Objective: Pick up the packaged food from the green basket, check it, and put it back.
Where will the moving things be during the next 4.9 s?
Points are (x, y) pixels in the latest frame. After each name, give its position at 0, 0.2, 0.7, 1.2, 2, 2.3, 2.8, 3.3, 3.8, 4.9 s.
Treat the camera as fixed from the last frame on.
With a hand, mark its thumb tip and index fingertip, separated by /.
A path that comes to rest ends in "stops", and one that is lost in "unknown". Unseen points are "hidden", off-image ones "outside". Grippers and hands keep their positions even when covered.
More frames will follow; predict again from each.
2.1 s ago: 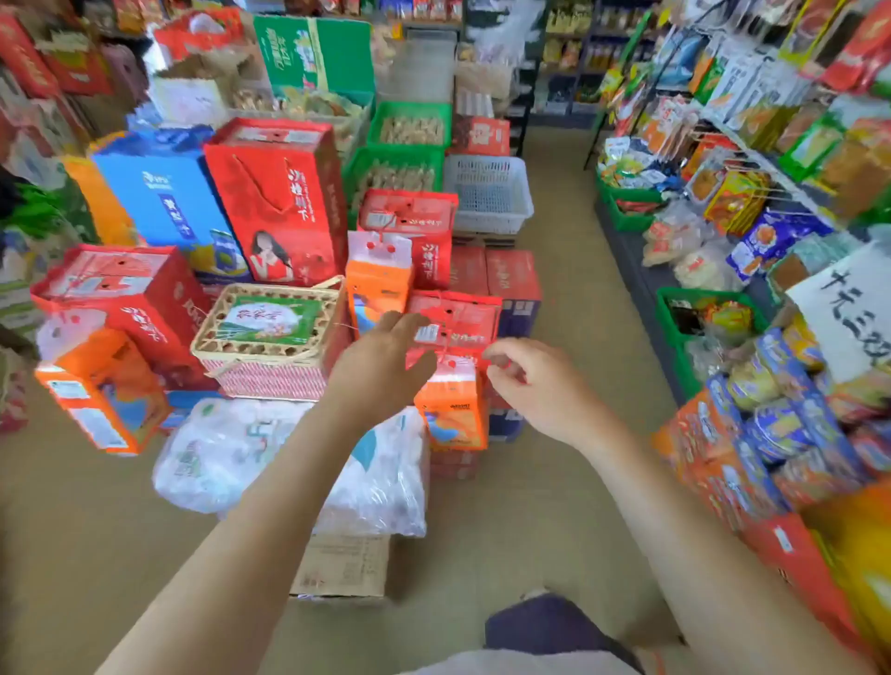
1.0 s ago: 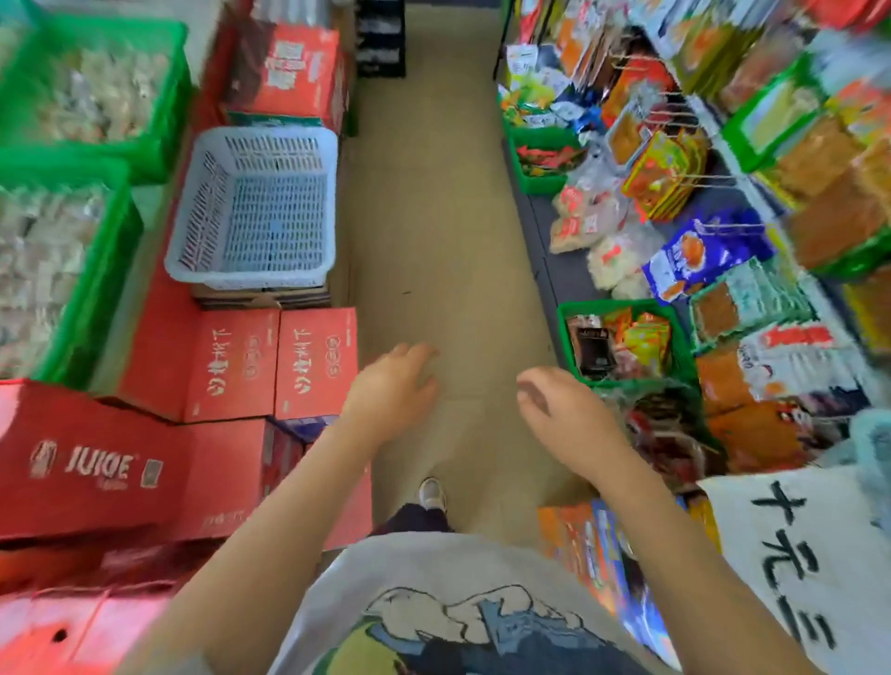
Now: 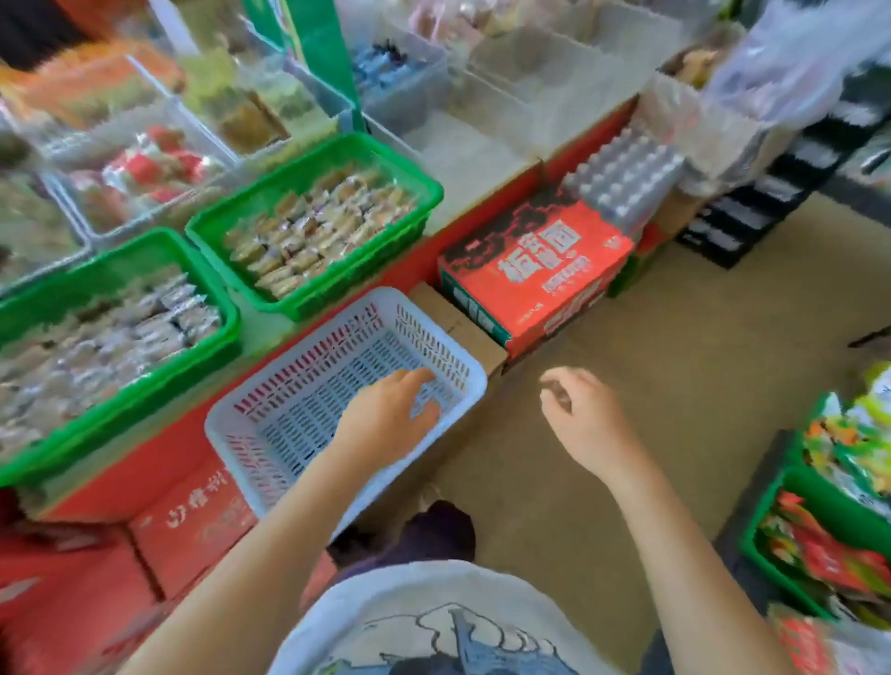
clear-wrapped golden biscuit packet: hidden hidden (416, 204) (416, 204) (414, 203) (415, 157) (399, 148) (408, 157) (417, 153) (410, 197)
left hand: (435, 398)/(434, 367) (405, 327)/(398, 309) (370, 249)/(345, 245) (366, 247)/(344, 247) (368, 245)/(348, 248) (370, 236)/(343, 238) (373, 131)/(377, 140) (378, 153)/(376, 158) (385, 155)/(385, 163) (413, 221)/(394, 224)
right hand: (546, 396)/(539, 385) (501, 331)/(496, 325) (449, 217)/(442, 216) (417, 202)/(414, 203) (425, 193)/(415, 197) (428, 141)/(429, 142) (413, 137)/(416, 135) (421, 143)/(423, 144) (428, 134)/(430, 135) (416, 196)/(408, 196)

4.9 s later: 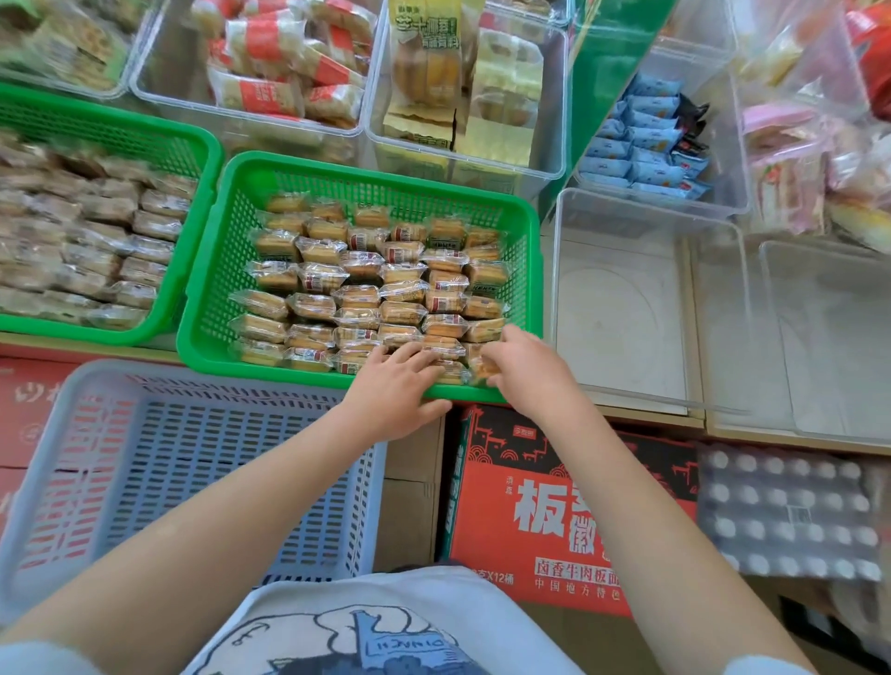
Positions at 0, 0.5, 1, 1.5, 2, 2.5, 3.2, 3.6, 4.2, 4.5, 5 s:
clear-wrapped golden biscuit packet: (477, 351) (474, 346) (475, 346) (514, 323) (495, 336) (494, 348) (533, 338) (501, 329) (479, 351) stops
clear-wrapped golden biscuit packet: (484, 330) (484, 330) (484, 330) (484, 330) (484, 330) (484, 330) (484, 330) (484, 330) (484, 330) (479, 327) (503, 320)
left hand: (453, 398)/(445, 362) (456, 396)/(452, 352) (460, 398)/(464, 360) (480, 373)/(467, 337) (454, 324)/(457, 315) (448, 324)/(448, 329) (437, 331)/(443, 329) (457, 373)/(453, 349) (456, 373)/(453, 343) (456, 373)/(452, 344) (445, 343)/(450, 321)
right hand: (490, 372)/(485, 358) (484, 365)/(488, 345) (493, 354)/(489, 346) (562, 316)/(556, 318) (537, 335)/(529, 339) (539, 342)/(530, 338) (572, 328)/(564, 330) (528, 324)/(520, 328) (502, 341)/(491, 339) (503, 331)/(493, 326) (548, 312)/(545, 311)

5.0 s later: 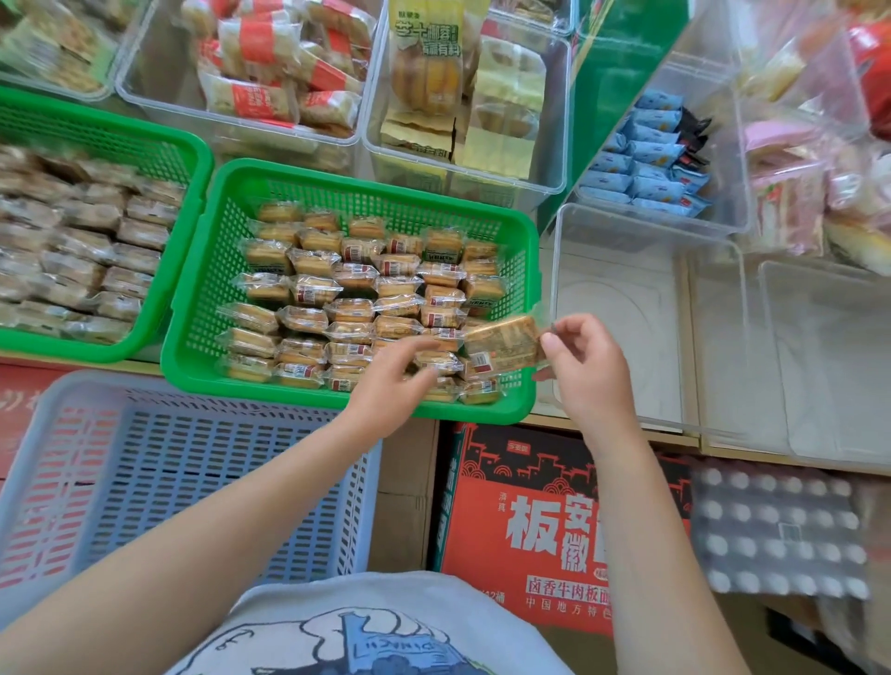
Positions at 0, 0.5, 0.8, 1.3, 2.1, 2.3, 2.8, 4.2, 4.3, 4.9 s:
clear-wrapped golden biscuit packet: (501, 345) (466, 375) (466, 372) (497, 355) (536, 358) (556, 329) (481, 343) stops
clear-wrapped golden biscuit packet: (477, 324) (477, 324) (477, 324) (477, 324) (477, 324) (477, 324) (477, 324) (498, 310) (501, 311) (457, 374)
left hand: (440, 364)/(446, 341) (423, 352)/(430, 356) (421, 354)/(428, 353) (460, 377)/(456, 332) (445, 367)/(465, 355) (465, 349)/(476, 327) (463, 337)/(473, 307) (437, 348)/(447, 311) (436, 341)/(451, 311) (415, 354)/(417, 355)
right hand: (546, 337)/(544, 336) (504, 362)/(483, 366) (514, 357)/(505, 369) (541, 350)/(527, 351) (540, 372)/(549, 352) (561, 347)/(567, 313) (500, 352)/(481, 326) (511, 320)/(509, 303) (522, 328)/(520, 311) (492, 386)/(502, 372)

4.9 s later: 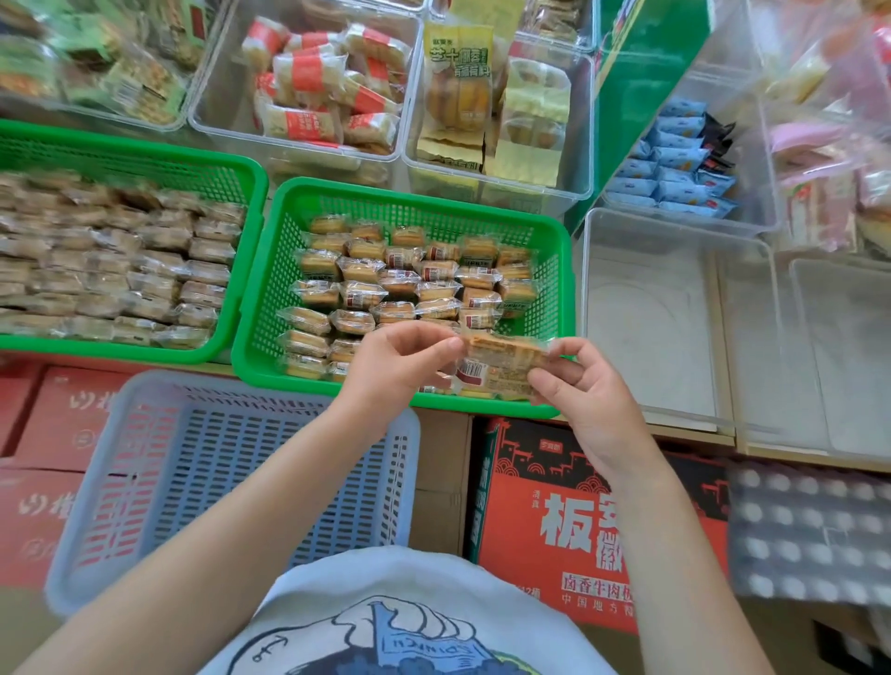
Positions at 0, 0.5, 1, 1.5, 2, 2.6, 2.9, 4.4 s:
clear-wrapped golden biscuit packet: (500, 362) (511, 373) (505, 365) (545, 304) (510, 321) stops
clear-wrapped golden biscuit packet: (518, 291) (518, 291) (518, 291) (518, 291) (518, 291) (514, 293) (547, 306) (507, 352)
left hand: (460, 344)/(462, 346) (461, 360)/(468, 373) (456, 349)/(462, 359) (474, 356)/(484, 330) (469, 358)/(473, 333) (468, 358)/(472, 332) (465, 354)/(474, 331) (455, 357)/(456, 365)
right hand: (531, 374)/(540, 362) (567, 350)/(553, 368) (545, 346)/(514, 364) (553, 314)/(551, 293) (518, 312)/(517, 313) (528, 294)/(525, 284) (565, 301)/(563, 303) (561, 346)/(538, 357)

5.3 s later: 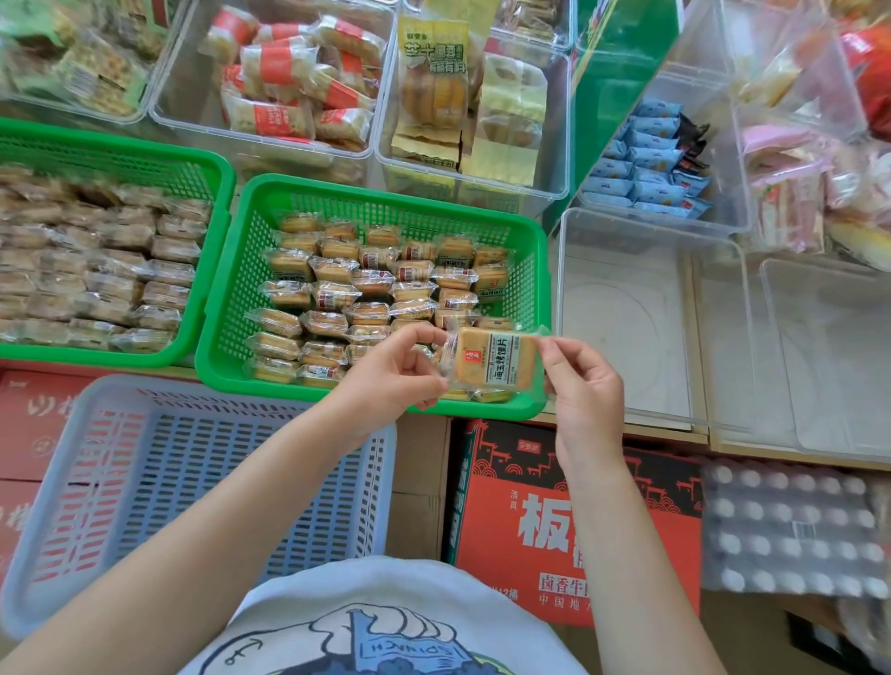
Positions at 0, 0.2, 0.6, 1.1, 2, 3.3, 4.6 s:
clear-wrapped golden biscuit packet: (494, 359) (489, 343) (506, 275) (487, 304) stops
clear-wrapped golden biscuit packet: (490, 277) (490, 277) (490, 277) (490, 277) (492, 278) (473, 343) (489, 345)
left hand: (444, 385)/(451, 344) (448, 366)/(455, 334) (418, 363)/(414, 336) (416, 367)/(406, 353) (416, 365)/(406, 350) (419, 346)/(421, 359) (441, 319)/(436, 325)
right hand: (545, 341)/(534, 344) (511, 330)/(514, 325) (517, 287)/(517, 265) (498, 305)/(492, 301) (502, 276)/(503, 269) (519, 354)/(504, 335) (530, 326)/(499, 322)

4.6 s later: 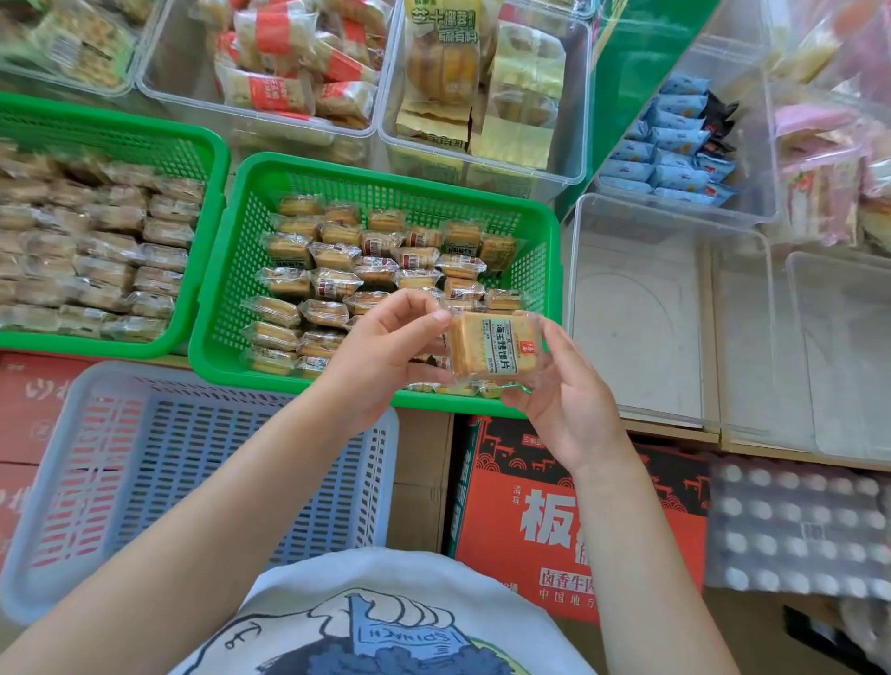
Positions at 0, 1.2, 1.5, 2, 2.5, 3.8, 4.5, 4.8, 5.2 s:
clear-wrapped golden biscuit packet: (497, 344) (496, 276) stops
clear-wrapped golden biscuit packet: (497, 250) (497, 250) (494, 255) (515, 285) (459, 345) (478, 372) (495, 301) (509, 238) (495, 258)
left hand: (446, 317)/(441, 323) (399, 348)/(388, 332) (395, 353)/(386, 331) (396, 343)/(399, 324) (406, 323)/(410, 321) (419, 354)/(417, 364) (411, 305)/(408, 300) (402, 344)/(393, 320) (402, 348)/(392, 331)
right hand: (541, 325)/(508, 318) (502, 242)/(503, 246) (508, 256)/(502, 235) (536, 287)/(535, 275) (487, 347)/(484, 320) (531, 333)/(523, 338) (499, 305)/(510, 291) (526, 248)/(522, 225) (508, 242)/(505, 239)

